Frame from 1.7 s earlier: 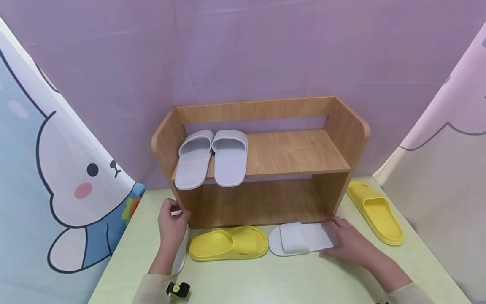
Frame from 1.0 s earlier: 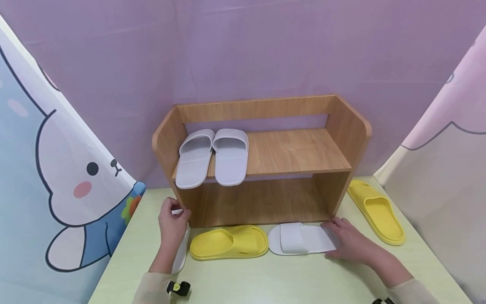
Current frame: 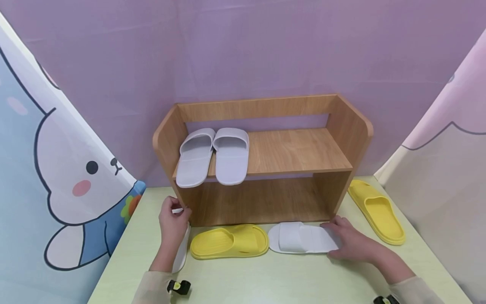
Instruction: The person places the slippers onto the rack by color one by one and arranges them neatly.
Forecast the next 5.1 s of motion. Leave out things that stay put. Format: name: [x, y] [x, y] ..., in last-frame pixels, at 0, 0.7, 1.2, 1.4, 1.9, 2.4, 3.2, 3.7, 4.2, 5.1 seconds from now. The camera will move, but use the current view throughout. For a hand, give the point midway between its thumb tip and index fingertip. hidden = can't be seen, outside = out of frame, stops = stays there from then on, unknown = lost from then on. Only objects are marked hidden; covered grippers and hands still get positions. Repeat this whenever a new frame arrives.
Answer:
white slipper: [304, 238] [306, 235] [310, 229] [310, 224] [311, 211] [314, 199] [320, 165] [320, 154] [314, 149] [314, 147]
right hand: [323, 243] [324, 238] [329, 233] [330, 230] [333, 220] [341, 212] [339, 185] [331, 170] [323, 162] [319, 161]

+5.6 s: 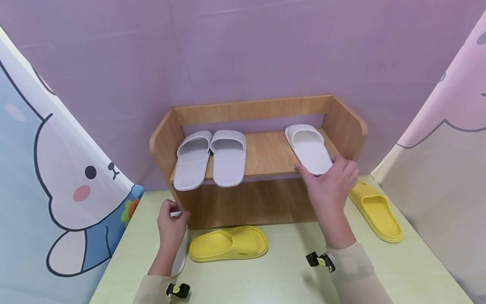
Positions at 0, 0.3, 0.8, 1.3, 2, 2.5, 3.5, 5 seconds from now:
left hand: [181, 209] [181, 209] [181, 209] [181, 209] [182, 209] [182, 209] [181, 208] [168, 234]
right hand: [314, 161] [314, 162] [321, 167] [347, 178] [342, 187] [338, 189] stops

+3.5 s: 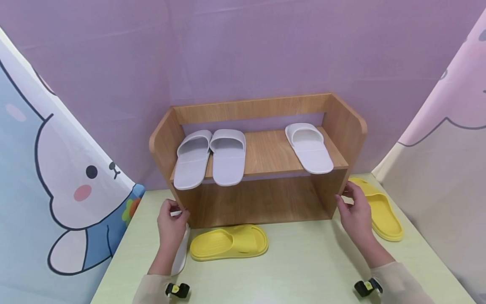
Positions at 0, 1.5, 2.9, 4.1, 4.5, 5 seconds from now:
white slipper: [181, 248] [181, 248] [174, 233] [163, 216] [160, 208] [154, 197]
left hand: [182, 207] [168, 233] [167, 244] [158, 229] [155, 222] [150, 211]

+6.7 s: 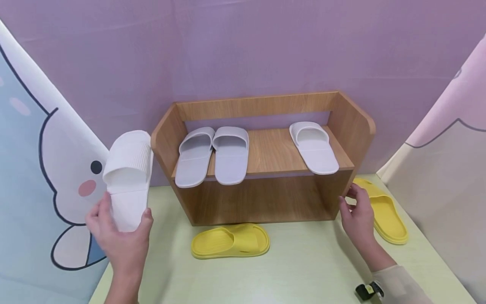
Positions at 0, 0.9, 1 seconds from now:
white slipper: [128, 181] [170, 176] [178, 175]
left hand: [127, 203] [163, 197] [171, 195]

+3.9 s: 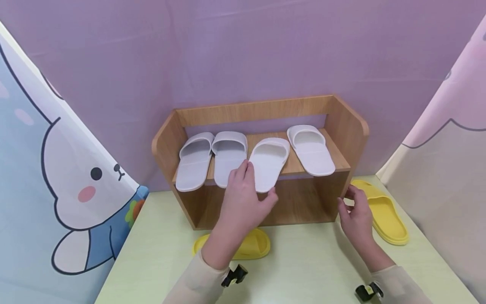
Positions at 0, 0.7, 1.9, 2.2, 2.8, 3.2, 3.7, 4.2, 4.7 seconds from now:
white slipper: [268, 163] [272, 156] [275, 152] stops
yellow slipper: [241, 246] [241, 246] [241, 246] [241, 246] [241, 246] [241, 246] [241, 246] [241, 246] [230, 241]
left hand: [261, 176] [273, 171] [277, 168] [278, 169] [279, 176] [264, 203] [234, 228] [219, 239] [210, 246]

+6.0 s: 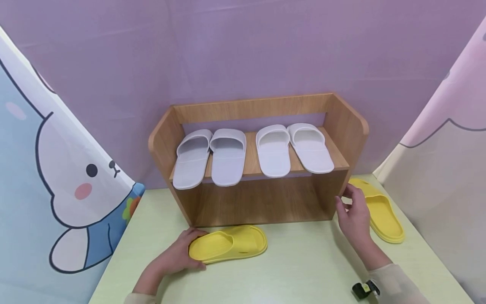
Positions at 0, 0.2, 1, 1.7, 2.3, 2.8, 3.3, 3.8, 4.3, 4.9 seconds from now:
yellow slipper: [228, 244] [227, 243] [225, 226] [221, 214] [218, 208] stops
left hand: [206, 251] [205, 252] [205, 241] [206, 232] [208, 226] [207, 224] [209, 222] [210, 222] [212, 223] [213, 227]

